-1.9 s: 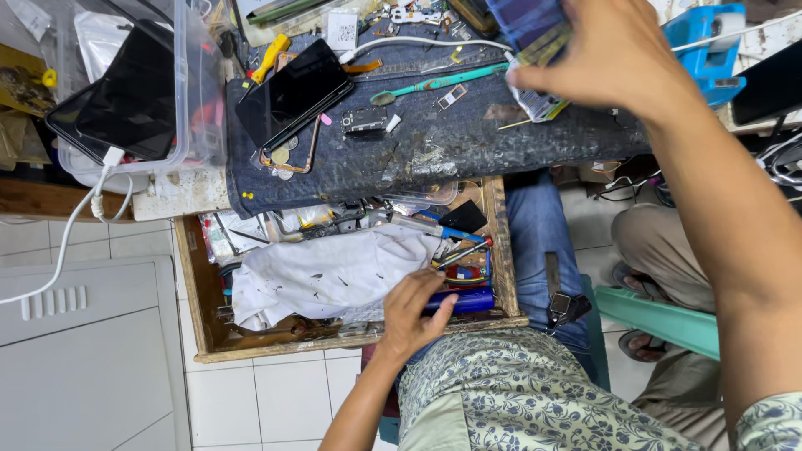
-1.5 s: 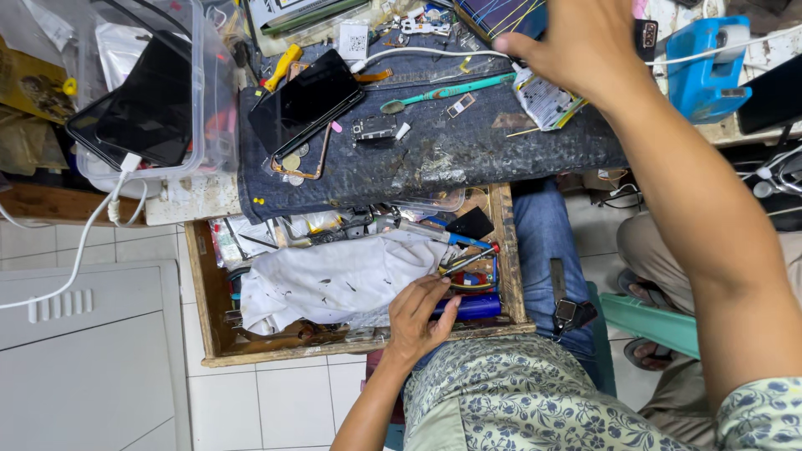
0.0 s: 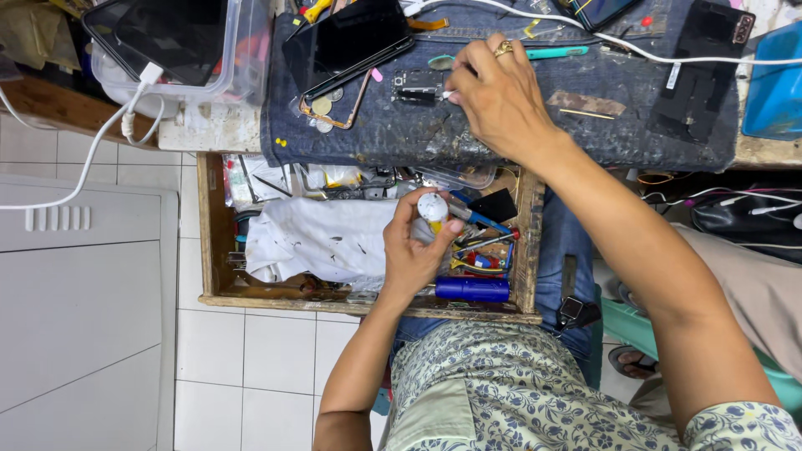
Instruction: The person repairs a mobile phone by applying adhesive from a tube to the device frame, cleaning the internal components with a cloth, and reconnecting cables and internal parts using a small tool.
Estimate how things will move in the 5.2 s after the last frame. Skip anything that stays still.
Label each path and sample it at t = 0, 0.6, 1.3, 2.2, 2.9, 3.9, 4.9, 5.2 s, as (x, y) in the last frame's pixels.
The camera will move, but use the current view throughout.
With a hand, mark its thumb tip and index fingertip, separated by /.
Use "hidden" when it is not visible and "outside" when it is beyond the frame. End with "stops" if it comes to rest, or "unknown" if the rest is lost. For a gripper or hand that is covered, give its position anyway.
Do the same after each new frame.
yellow T-7000 glue tube: (432, 213) (457, 207) (468, 219) (476, 268) (470, 352) (482, 354) (480, 302) (462, 283)
small white nozzle cap: (449, 95) (485, 175) (486, 208) (509, 264) (503, 360) (507, 361) (512, 309) (488, 287)
left hand: (460, 221)/(437, 190) (485, 216)/(455, 181) (491, 230)/(462, 194) (501, 297)/(488, 254) (492, 384)/(469, 368) (503, 385)/(481, 368) (497, 341)/(491, 320) (484, 315)/(475, 292)
right hand: (449, 90)/(451, 84) (487, 173)/(480, 163) (495, 204)/(495, 194) (517, 279)/(510, 253) (515, 367)/(510, 351) (519, 368)/(519, 355) (531, 315)/(520, 292) (517, 299)/(499, 277)

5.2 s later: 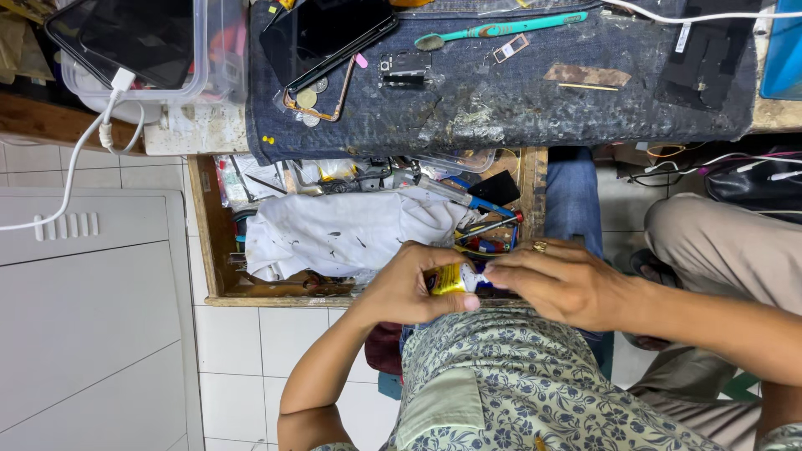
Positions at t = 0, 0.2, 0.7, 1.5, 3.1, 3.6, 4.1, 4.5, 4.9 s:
yellow T-7000 glue tube: (450, 278) (439, 255) (426, 278) (426, 278) (426, 278) (426, 278) (426, 278) (412, 234) (442, 233)
small white nozzle cap: (482, 278) (469, 243) (479, 249) hidden hidden hidden hidden hidden hidden
stained white cloth: (345, 233) (345, 233) (358, 235) (305, 230) (348, 236) (348, 236) (341, 251) (221, 243) (286, 232)
left hand: (478, 308)/(469, 285) (460, 273)/(444, 239) (388, 215)/(394, 225) (382, 249)/(368, 230) (363, 167)/(355, 161) (355, 165)/(348, 160) (346, 258)/(326, 237) (182, 250)/(170, 262) (328, 262)/(331, 241)
right hand: (513, 290)/(492, 268) (499, 250)/(490, 233) (624, 123)/(625, 118) (511, 229)/(499, 220) outside unknown

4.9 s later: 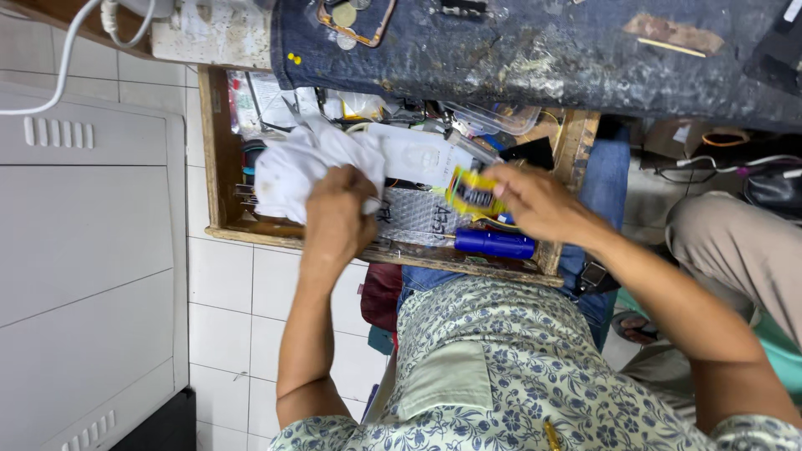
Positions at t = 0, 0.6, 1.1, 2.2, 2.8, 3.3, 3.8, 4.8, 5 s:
yellow T-7000 glue tube: (474, 193) (444, 188) (429, 177) (487, 204) (482, 209) (557, 162) (588, 152) (669, 157) (651, 156)
small white nozzle cap: hidden hidden hidden hidden hidden hidden (577, 206) (615, 214) (600, 215)
stained white cloth: (313, 168) (225, 185) (293, 173) stops
white printed sheet with phone chassis: (414, 155) (414, 155) (402, 149) (447, 193) (443, 209) (486, 144) (504, 129) (593, 112) (570, 117)
labelled bubble-wrap packet: (416, 215) (416, 215) (416, 215) (416, 215) (431, 204) (445, 193) (459, 190) (400, 169) (403, 168)
blue cylindrical tool: (495, 243) (495, 243) (495, 243) (495, 243) (495, 243) (495, 243) (495, 243) (444, 179) (447, 171)
left hand: (350, 208)/(358, 185) (217, 201)/(204, 190) (363, 153)/(342, 135) (427, 200)/(429, 184) (417, 194)/(424, 174) (413, 208)/(413, 173) (436, 217)/(438, 179) (420, 216)/(415, 168) (422, 209)/(419, 165)
right hand: (496, 191)/(486, 182) (441, 204)/(449, 189) (430, 187)/(436, 170) (500, 213)/(500, 203) (475, 210)/(490, 197) (532, 154)/(544, 129) (557, 142)/(570, 118) (644, 143)/(666, 124) (618, 148)/(640, 128)

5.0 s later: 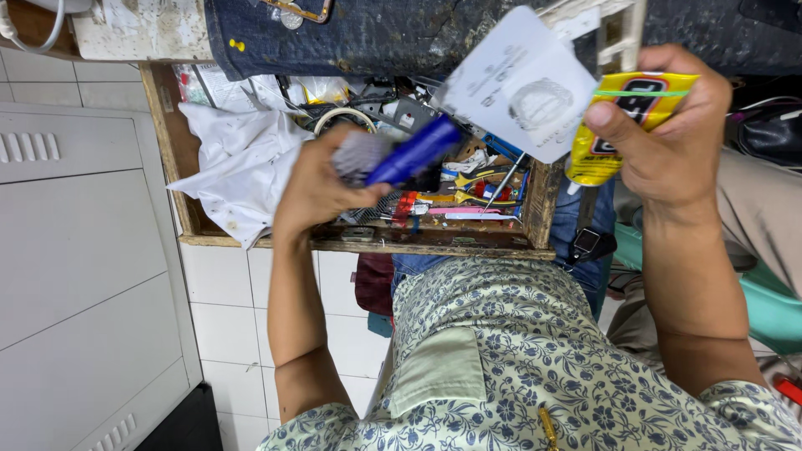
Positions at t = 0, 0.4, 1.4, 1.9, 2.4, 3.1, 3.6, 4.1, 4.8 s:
yellow T-7000 glue tube: (623, 119) (465, 136) (472, 157) stops
small white nozzle cap: (573, 188) (542, 194) (492, 203) stops
white printed sheet with phone chassis: (529, 83) (425, 174) (411, 159) stops
labelled bubble-wrap packet: (361, 154) (365, 171) (378, 216) stops
blue cylindrical tool: (414, 152) (469, 220) (471, 220) (454, 223) stops
light blue tweezers: (479, 217) hidden hidden (481, 215) (497, 264) (468, 268) (387, 24) (384, 12) (384, 14)
copper phone frame: (298, 8) (298, 8) (298, 8) (298, 8) (298, 8) outside stops
left hand: (390, 196)/(383, 148) (431, 231)/(426, 190) (457, 227)/(449, 207) outside outside (347, 29)/outside (350, 33)/outside (354, 34)/outside (357, 36)/outside
right hand: (588, 112)/(612, 88) (446, 162)/(439, 122) (503, 220)/(507, 220) (535, 217)/(526, 201) (520, 232)/(520, 229) (477, 242)/(462, 247) (405, 37)/(398, 11) (397, 31)/(394, 1) (397, 33)/(394, 4)

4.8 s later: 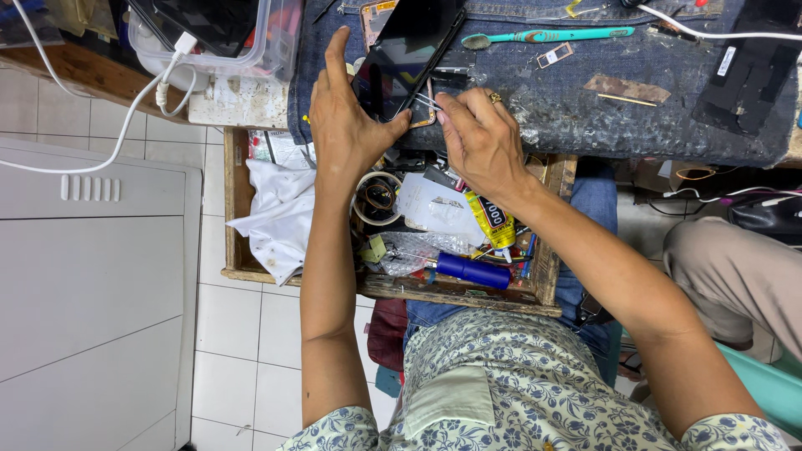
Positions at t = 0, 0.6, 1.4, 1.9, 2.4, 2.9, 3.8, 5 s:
light blue tweezers: (432, 104) (437, 104) (474, 104) (524, 157) (492, 154) stops
black phone with loose screen: (411, 55) (411, 56) (404, 44) (447, 93) (453, 95) stops
left hand: (407, 116)/(341, 26) (406, 118)/(340, 30) (406, 98)/(313, 31) (451, 153)/(372, 101) (457, 162)/(387, 111) (455, 162)/(385, 110) (456, 162)/(387, 111) (454, 161)/(379, 113)
right hand: (440, 116)/(439, 97) (448, 116)/(448, 99) (476, 107)/(475, 92) (524, 162)/(525, 143) (498, 165)/(498, 143) (493, 165)/(493, 145) stops

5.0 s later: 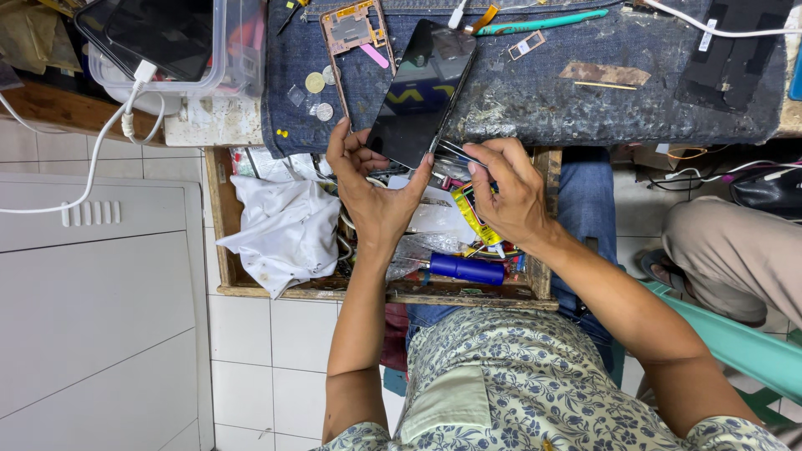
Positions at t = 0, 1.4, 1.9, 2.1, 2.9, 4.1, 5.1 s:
light blue tweezers: (461, 153) (462, 153) (490, 151) (492, 168) (499, 230) stops
black phone with loose screen: (422, 94) (423, 94) (423, 98) (427, 94) (443, 65) (472, 198) (473, 205)
white charging cable: (683, 18) (683, 18) (683, 18) (683, 18) (683, 18) (676, 102) (686, 100)
left hand: (428, 160)/(344, 119) (427, 160)/(345, 118) (434, 165)/(355, 118) (441, 175)/(365, 107) (454, 118)/(401, 21) (471, 231)/(447, 197) (470, 240)/(444, 204)
right hand: (470, 165)/(467, 146) (468, 161)/(465, 143) (494, 161)/(489, 145) (486, 221)/(474, 212) (500, 206)/(495, 185) (524, 179)/(522, 165) (534, 176)/(529, 169)

